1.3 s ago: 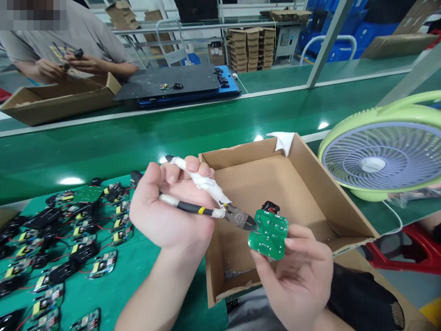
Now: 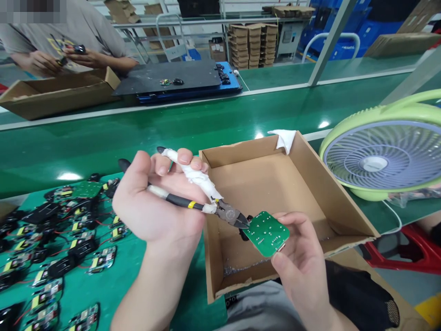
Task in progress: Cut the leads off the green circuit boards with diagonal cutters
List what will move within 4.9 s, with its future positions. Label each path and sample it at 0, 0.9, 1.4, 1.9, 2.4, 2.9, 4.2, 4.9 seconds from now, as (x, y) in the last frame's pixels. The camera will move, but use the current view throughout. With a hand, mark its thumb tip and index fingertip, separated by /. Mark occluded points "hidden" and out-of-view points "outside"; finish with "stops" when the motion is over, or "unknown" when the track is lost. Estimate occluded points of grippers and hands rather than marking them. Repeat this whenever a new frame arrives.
diagonal cutters with taped handles: (208, 201) (206, 203) (224, 204) (225, 204) (225, 205) (213, 209) (220, 205) (223, 205)
green circuit board with black plug: (267, 234) (258, 240) (247, 255) (248, 254) (247, 250) (238, 250) (242, 252) (242, 252)
left hand: (133, 153)/(151, 184) (124, 156)/(148, 182) (164, 155)/(181, 183) (170, 152)/(184, 180) (178, 155)/(187, 183) (145, 153)/(170, 192) (167, 152)/(181, 183) (179, 150)/(187, 180)
right hand: (270, 250)/(282, 223) (266, 256)/(271, 227) (257, 274)/(261, 232) (260, 271)/(263, 231) (253, 275)/(268, 241) (246, 272)/(262, 245) (250, 273)/(266, 242) (248, 275)/(267, 243)

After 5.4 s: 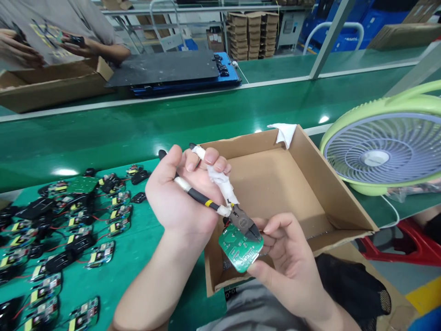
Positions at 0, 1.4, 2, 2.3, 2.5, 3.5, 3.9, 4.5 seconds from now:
diagonal cutters with taped handles: (222, 200) (216, 197) (210, 191) (211, 190) (213, 191) (204, 191) (212, 193) (209, 192)
green circuit board with black plug: (241, 246) (280, 213) (271, 224) (271, 225) stops
left hand: (178, 145)/(185, 173) (177, 141)/(178, 168) (152, 145)/(163, 169) (157, 147)/(167, 169) (158, 145)/(169, 168) (127, 144)/(149, 173) (149, 147)/(164, 171) (145, 145)/(160, 172)
right hand: (246, 268)/(267, 237) (299, 223)/(296, 207) (284, 244)/(289, 229) (283, 245)/(289, 229) (283, 247)/(289, 230) (295, 238)/(289, 215) (293, 238)/(288, 216) (287, 246)/(291, 222)

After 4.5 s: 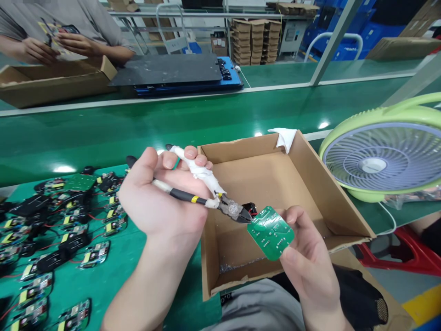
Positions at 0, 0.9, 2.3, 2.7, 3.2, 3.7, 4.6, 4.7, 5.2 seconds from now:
diagonal cutters with taped handles: (209, 194) (212, 192) (210, 194) (205, 198) (201, 191) (217, 200) (222, 201) (221, 203) (223, 200)
green circuit board with black plug: (271, 233) (270, 233) (265, 234) (262, 235) (273, 228) (262, 233) (255, 240) stops
left hand: (147, 146)/(161, 172) (161, 146)/(168, 171) (147, 143)/(162, 177) (129, 140)/(150, 182) (109, 148)/(142, 176) (144, 145)/(169, 177) (174, 148)/(185, 182) (170, 146)/(181, 182) (170, 145)/(187, 177)
right hand: (285, 250)/(290, 226) (283, 249)/(289, 227) (275, 250)/(284, 227) (272, 250)/(281, 227) (292, 233)/(286, 219) (275, 249)/(282, 229) (262, 258)/(275, 238) stops

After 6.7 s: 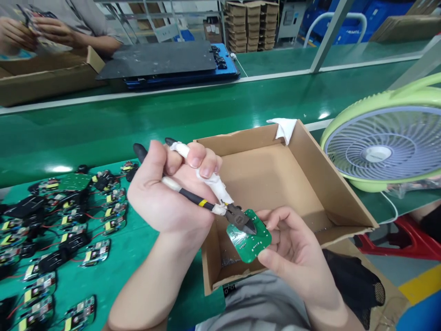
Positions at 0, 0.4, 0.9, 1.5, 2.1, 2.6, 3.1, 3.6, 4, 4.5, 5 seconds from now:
diagonal cutters with taped handles: (215, 199) (201, 188) (209, 189) (213, 192) (213, 191) (217, 189) (219, 192) (220, 192) (212, 194) (208, 191) (205, 192)
green circuit board with black plug: (249, 236) (262, 228) (264, 225) (267, 220) (271, 218) (276, 216) (278, 217) (277, 218) (268, 226) (269, 221) (271, 220)
left hand: (156, 135)/(170, 180) (130, 137)/(147, 169) (146, 137)/(158, 165) (161, 140)/(163, 167) (148, 135)/(161, 168) (135, 139)/(174, 156) (152, 147)/(164, 175) (150, 147)/(168, 173) (146, 143)/(162, 175) (137, 132)/(150, 177) (140, 142)/(143, 175)
right hand: (258, 255)/(272, 232) (276, 240)/(280, 221) (278, 233)/(282, 218) (275, 233)/(289, 220) (272, 234)/(293, 225) (274, 232)/(297, 228) (274, 236)/(300, 231) (272, 238)/(297, 234) (264, 247)/(286, 245) (269, 239)/(295, 230) (278, 231)/(291, 222)

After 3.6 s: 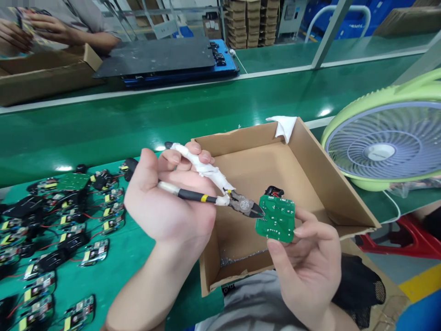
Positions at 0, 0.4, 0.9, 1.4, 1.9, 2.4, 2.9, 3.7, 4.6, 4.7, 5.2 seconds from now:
diagonal cutters with taped handles: (218, 192) (210, 194) (205, 191) (202, 193) (218, 193) (223, 195) (208, 198) (203, 193) (217, 195) (215, 196) (202, 186)
green circuit board with black plug: (276, 219) (267, 227) (267, 222) (269, 221) (276, 223) (280, 228) (265, 228) (257, 225) (263, 228) (261, 230) (265, 235)
left hand: (144, 146)/(163, 172) (140, 142)/(157, 175) (128, 131)/(144, 177) (132, 141)/(135, 175) (157, 145)/(167, 177) (168, 144)/(175, 177) (134, 132)/(151, 180) (125, 135)/(148, 175) (171, 133)/(173, 174) (168, 129)/(171, 174) (127, 131)/(151, 168)
right hand: (270, 239)/(296, 235) (262, 249)/(284, 247) (268, 241)/(294, 232) (276, 233)/(290, 223) (273, 240)/(303, 236) (270, 247)/(308, 248) (261, 250)/(298, 240) (261, 247)/(290, 211) (256, 243)/(275, 210) (254, 245)/(274, 210) (257, 257)/(277, 209)

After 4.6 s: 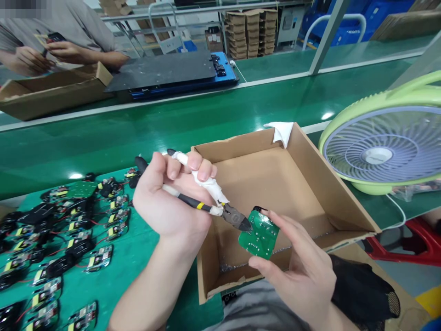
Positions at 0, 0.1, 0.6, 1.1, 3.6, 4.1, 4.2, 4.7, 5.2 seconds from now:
diagonal cutters with taped handles: (213, 201) (211, 202) (200, 193) (203, 196) hidden outside hidden hidden hidden
green circuit board with black plug: (259, 234) (257, 236) (260, 241) (266, 247) hidden hidden hidden hidden hidden
green circuit board with black plug: hidden hidden hidden hidden (168, 205) (168, 205) (168, 205) (160, 207) (150, 209)
left hand: (169, 144)/(171, 182) (166, 141)/(169, 182) (129, 143)/(149, 177) (136, 147)/(150, 180) unknown
right hand: (253, 249)/(270, 216) (251, 251)/(268, 216) (253, 263)/(272, 214) (266, 276)/(276, 213) unknown

